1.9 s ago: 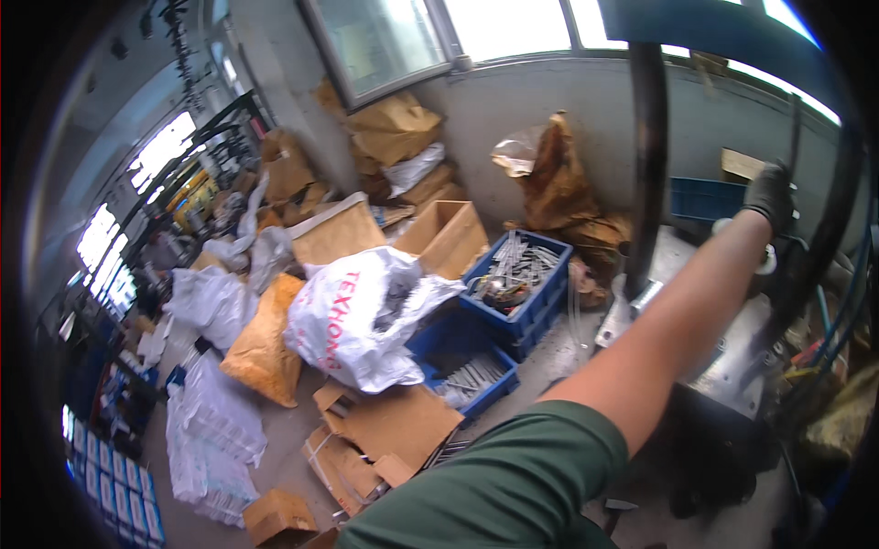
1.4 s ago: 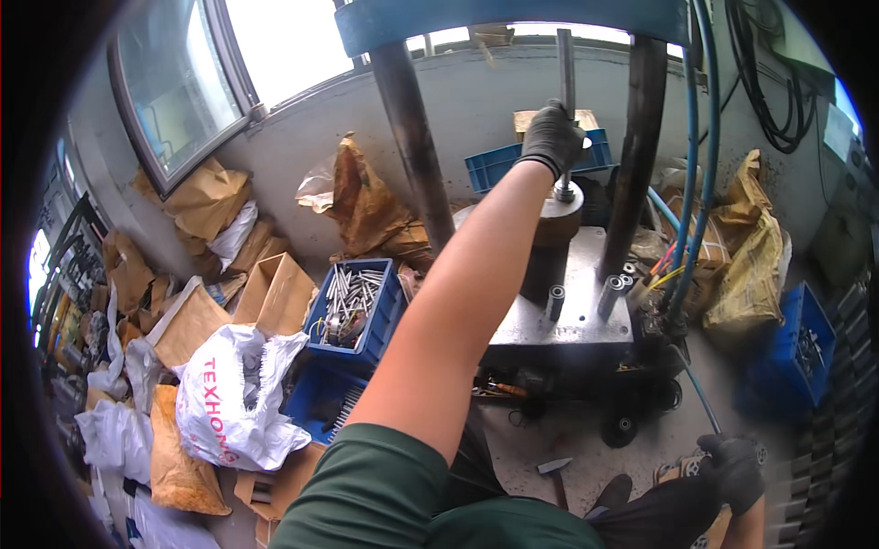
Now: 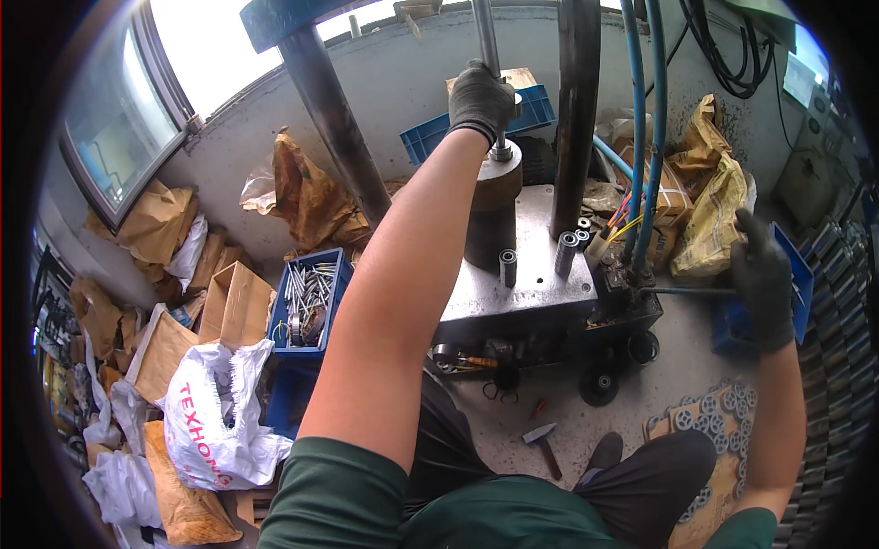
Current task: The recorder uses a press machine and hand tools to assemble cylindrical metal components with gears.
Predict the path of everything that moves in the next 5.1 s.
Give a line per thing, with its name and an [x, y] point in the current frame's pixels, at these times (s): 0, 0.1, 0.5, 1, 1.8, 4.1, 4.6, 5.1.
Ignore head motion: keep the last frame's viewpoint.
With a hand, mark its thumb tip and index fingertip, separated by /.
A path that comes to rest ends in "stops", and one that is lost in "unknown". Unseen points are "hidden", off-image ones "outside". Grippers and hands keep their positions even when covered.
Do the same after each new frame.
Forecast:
blue press lever with ball knob: [698, 291] [684, 311] [681, 345] [678, 337] [681, 342] hidden hidden hidden
long steel sleeve tube: [485, 30] [481, 29] [486, 25] [487, 25] [488, 26] hidden hidden [467, 274]
left hand: [510, 88]/[493, 80] [507, 87]/[489, 79] [512, 87]/[492, 79] [510, 91]/[489, 78] [512, 90]/[493, 80] [515, 260]/[530, 262] [570, 293]/[573, 293] [556, 346]/[548, 333]
right hand: [742, 244]/[740, 213] [733, 305]/[727, 275] [697, 414]/[692, 405] [700, 402]/[695, 388] [700, 409]/[694, 398] [584, 345]/[578, 335] [610, 363]/[605, 352] [574, 344]/[562, 356]

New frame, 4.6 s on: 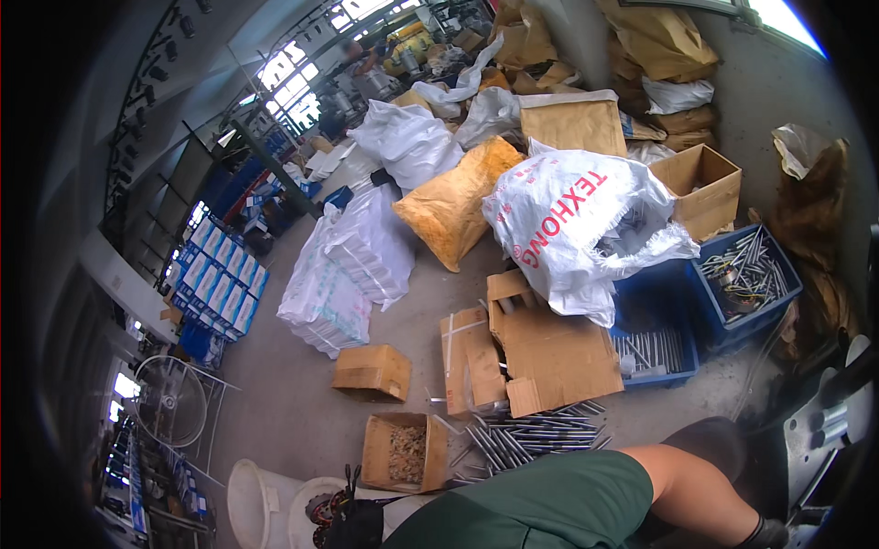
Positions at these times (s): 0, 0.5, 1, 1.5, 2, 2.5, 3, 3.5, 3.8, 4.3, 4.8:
left hand: [784, 533]/[781, 530] outside/[760, 544] outside outside outside outside outside outside outside outside outside

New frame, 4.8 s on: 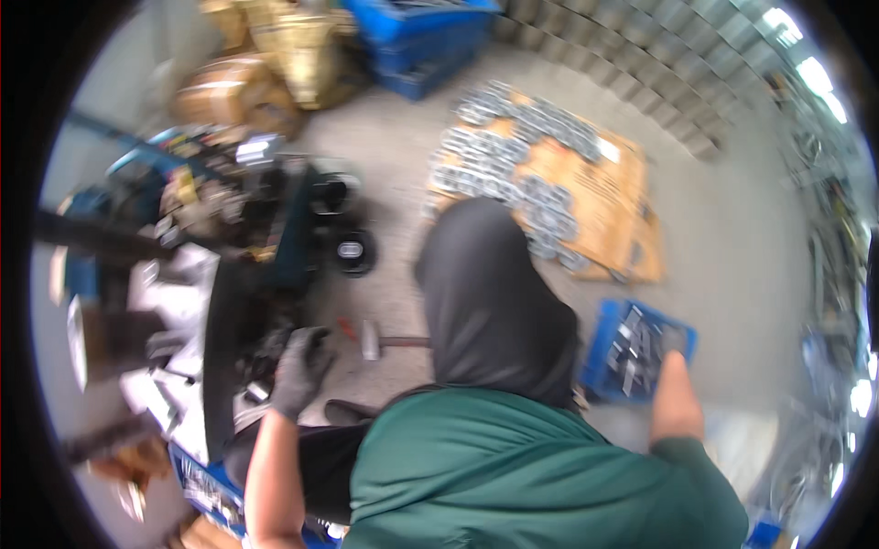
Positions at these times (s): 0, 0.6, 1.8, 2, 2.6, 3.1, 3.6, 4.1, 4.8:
stepped steel shaft: hidden hidden hidden hidden hidden hidden [229, 516] [207, 478] [174, 394]
left hand: [317, 370]/[309, 349] [245, 363]/[225, 346] [452, 466]/[447, 465] [441, 441]/[432, 437] [430, 436]/[436, 430] [440, 470]/[430, 468] [239, 513]/[235, 520] [177, 339]/[163, 338] [162, 399]/[162, 374]
right hand: [629, 327]/[634, 324] [380, 167]/[378, 156] [336, 191]/[343, 189] [361, 173]/[359, 171] [320, 195]/[331, 211] [316, 211]/[313, 217] [263, 334]/[229, 332] [230, 365]/[213, 357] [178, 262]/[172, 253]

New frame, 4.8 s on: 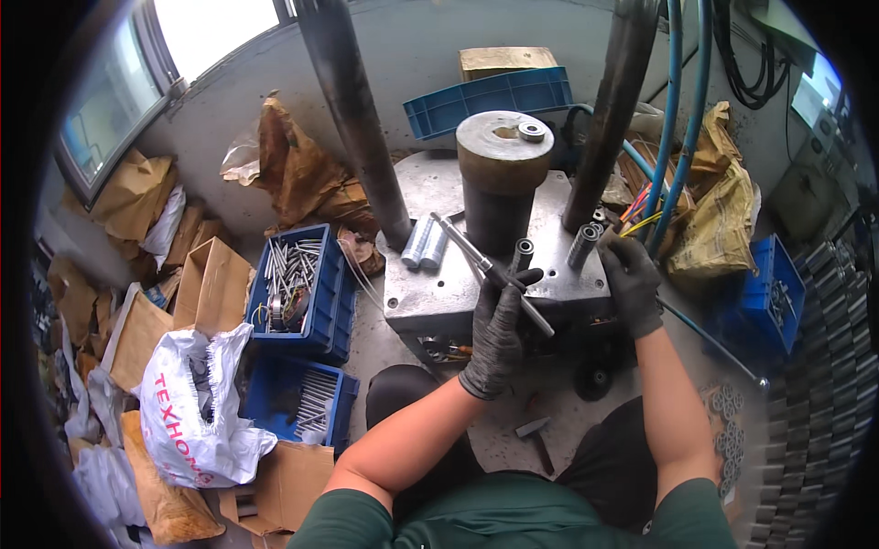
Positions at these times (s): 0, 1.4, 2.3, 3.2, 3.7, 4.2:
stepped steel shaft: [516, 296] [591, 293] [687, 501] [662, 511] [654, 507] hidden
left hand: [511, 284]/[524, 272] [562, 331]/[561, 315] [555, 387]/[571, 372] [524, 410]/[536, 397] [522, 408]/[530, 394] [527, 413]/[528, 403]
right hand: [604, 255]/[607, 244] [604, 286]/[596, 276] [710, 492]/[697, 497] [661, 498]/[657, 500] [654, 492]/[660, 508] [488, 317]/[498, 317]

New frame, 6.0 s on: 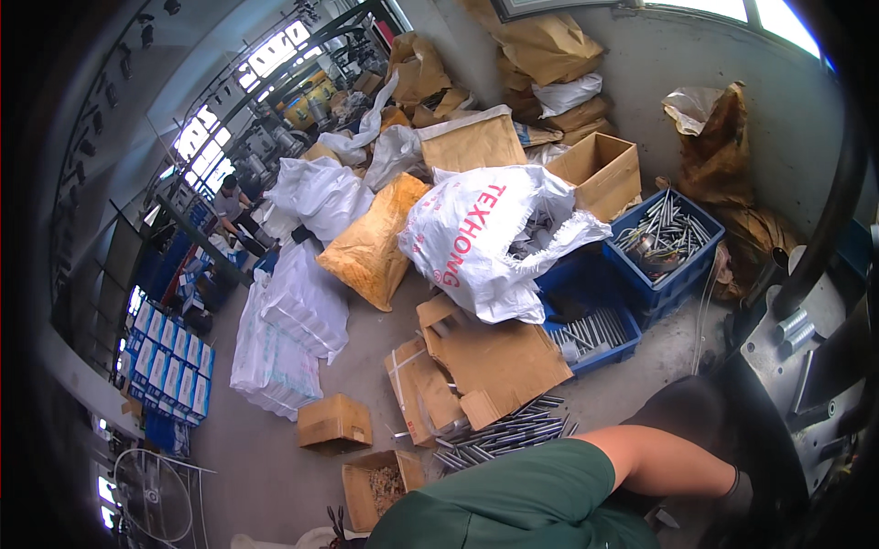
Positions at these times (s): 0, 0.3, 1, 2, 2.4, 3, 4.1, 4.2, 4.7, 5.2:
long steel sleeve tube: [800, 383] [800, 383] [800, 383] [800, 383] [800, 383] [802, 364] hidden hidden hidden hidden
stepped steel shaft: hidden hidden [767, 481] [767, 443] [766, 451] [772, 429] hidden hidden hidden hidden
grey spoked gear: hidden hidden [736, 525] [745, 495] [739, 499] [754, 471] [874, 299] hidden hidden hidden
small ring bearing: hidden hidden [776, 471] [774, 430] [774, 438] [780, 413] hidden hidden hidden hidden
left hand: [726, 525]/[730, 516] [737, 538]/[749, 531] [755, 510]/[751, 514] [761, 467]/[754, 479] [757, 473]/[751, 486] [772, 450]/[763, 458] unknown

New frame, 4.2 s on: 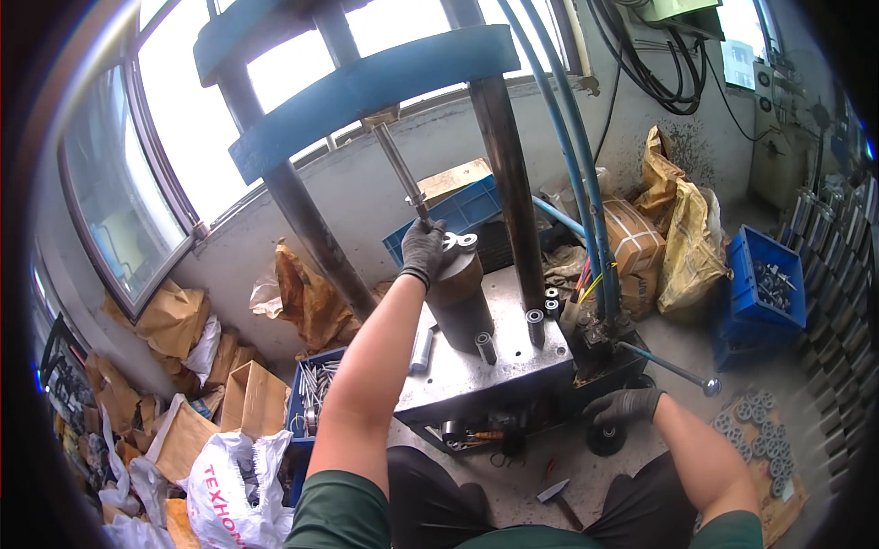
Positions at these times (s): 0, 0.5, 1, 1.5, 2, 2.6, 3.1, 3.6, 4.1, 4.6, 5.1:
blue press lever with ball knob: [666, 364] [666, 364] [638, 357] [644, 375] [646, 377] [643, 376] [643, 375] [644, 371] [650, 316] [646, 383] [649, 377]
long steel sleeve tube: [396, 161] [421, 173] [426, 171] [426, 168] [428, 166] [427, 167] [425, 168] [426, 175] stops
stepped steel shaft: [422, 214] [440, 224] stops
grey spoked gear: [444, 242] [461, 245] stops
small ring bearing: [416, 199] [437, 213] stops
left hand: [445, 222]/[441, 228] [459, 229]/[454, 231] [456, 226]/[444, 218] [447, 205]/[443, 210] [446, 203]/[445, 212] [446, 204]/[445, 210] [446, 204]/[445, 212] [451, 209]/[445, 214] [454, 215]/[441, 209] stops
right hand: [596, 425]/[586, 415] [598, 429]/[591, 411] [669, 400]/[664, 376] [664, 426]/[670, 415] [666, 427]/[671, 418] [668, 424]/[671, 416] [671, 422]/[672, 412] [679, 393]/[678, 383] [677, 233]/[676, 221] [669, 444]/[667, 436] [672, 431]/[671, 417]

